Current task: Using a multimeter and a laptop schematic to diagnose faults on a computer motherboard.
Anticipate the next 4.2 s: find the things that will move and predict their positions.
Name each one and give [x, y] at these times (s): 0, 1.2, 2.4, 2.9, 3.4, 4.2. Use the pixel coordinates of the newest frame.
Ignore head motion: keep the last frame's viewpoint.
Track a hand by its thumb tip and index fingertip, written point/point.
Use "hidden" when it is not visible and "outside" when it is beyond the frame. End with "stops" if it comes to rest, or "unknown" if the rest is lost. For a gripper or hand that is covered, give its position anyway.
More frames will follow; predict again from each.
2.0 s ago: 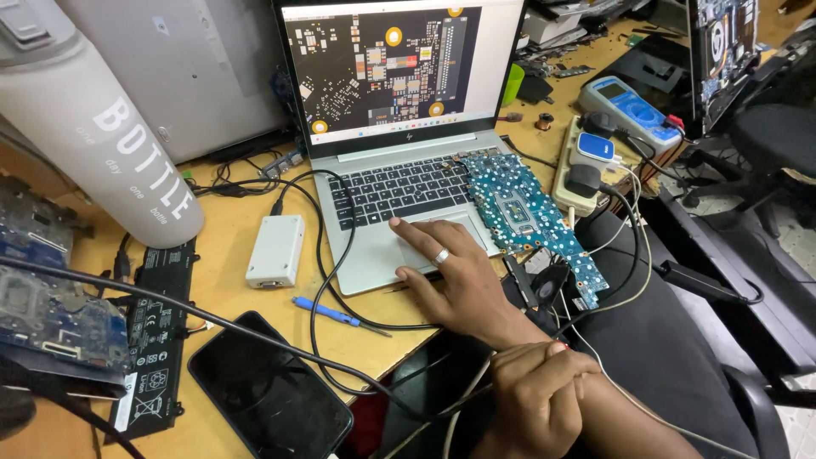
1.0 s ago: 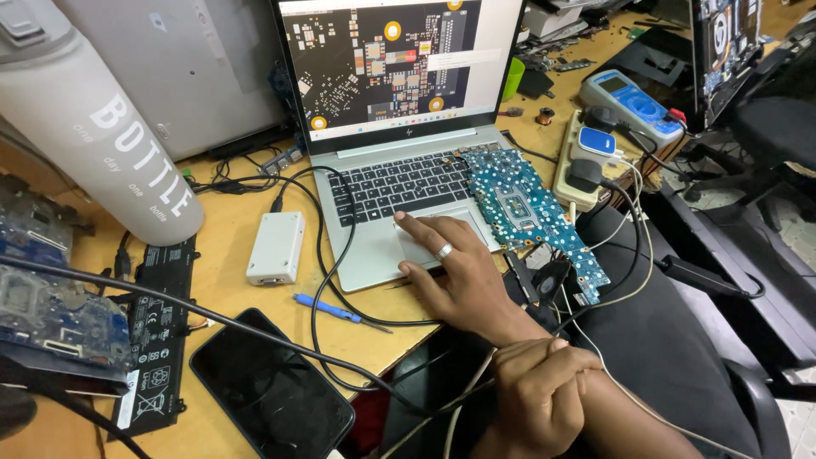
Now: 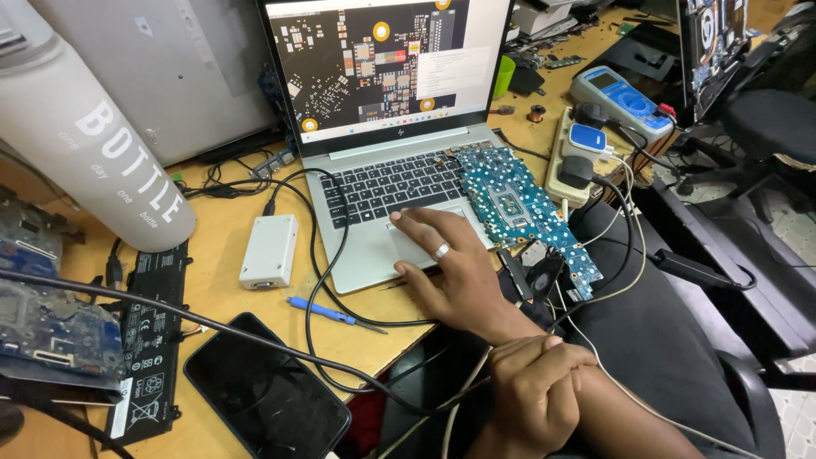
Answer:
right hand: [397, 263]/[394, 214] [410, 246]/[401, 226] [410, 251]/[414, 227] [409, 251]/[409, 237] stops

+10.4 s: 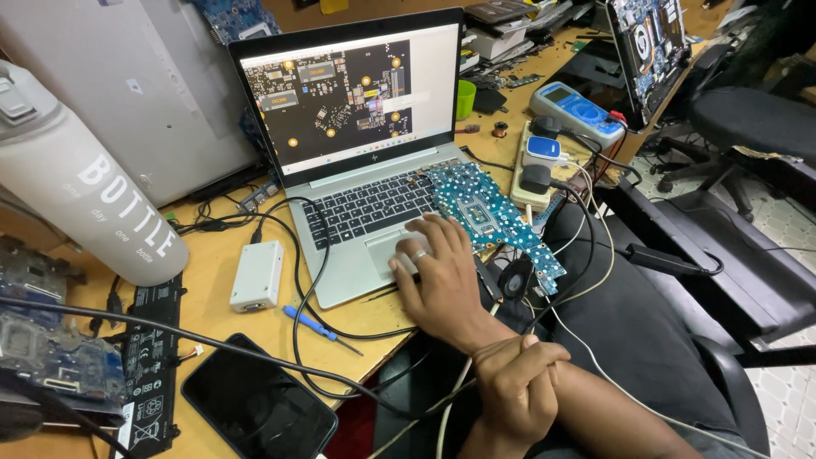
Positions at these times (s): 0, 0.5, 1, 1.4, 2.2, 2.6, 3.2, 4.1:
right hand: [392, 261]/[397, 252] [391, 262]/[391, 257] [389, 264]/[396, 251] [386, 264]/[393, 263] [383, 267]/[384, 252] [378, 272]/[377, 246] [376, 272]/[377, 247] [386, 264]/[391, 247]

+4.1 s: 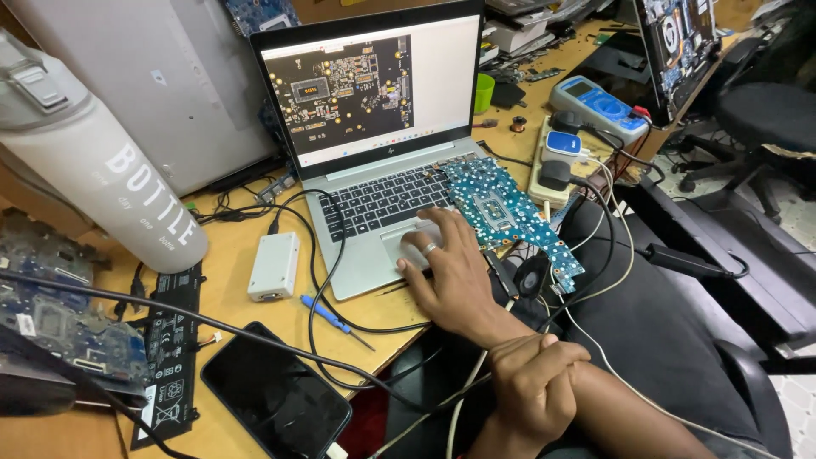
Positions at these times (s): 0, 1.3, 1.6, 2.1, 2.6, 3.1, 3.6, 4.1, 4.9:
right hand: [401, 259]/[406, 242] [404, 256]/[412, 252] [401, 258]/[405, 250] [410, 253]/[419, 255] [409, 254]/[415, 251] [410, 256]/[405, 242] [411, 256]/[406, 247] [423, 269]/[385, 245] [405, 262]/[383, 241]

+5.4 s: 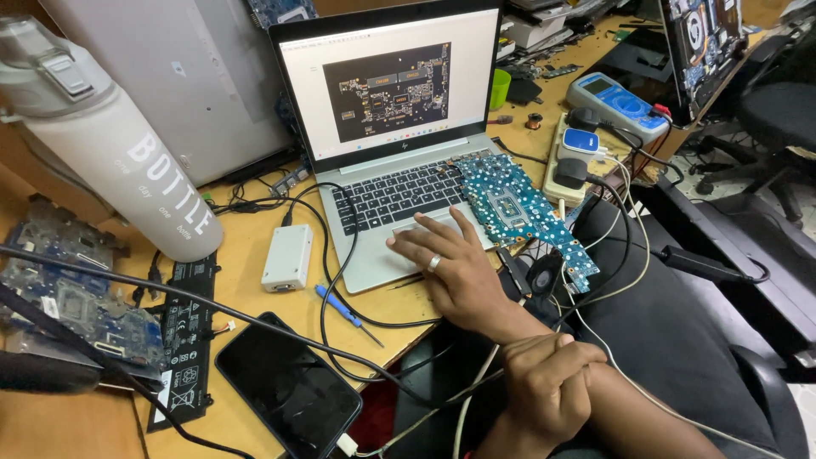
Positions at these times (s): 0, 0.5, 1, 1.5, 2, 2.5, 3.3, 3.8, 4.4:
right hand: [426, 263]/[390, 244] [413, 259]/[405, 226] [412, 259]/[401, 230] [414, 262]/[395, 237] [418, 254]/[421, 217] [419, 253]/[422, 219] [423, 251]/[425, 220] [421, 253]/[420, 225] [421, 255]/[414, 237]

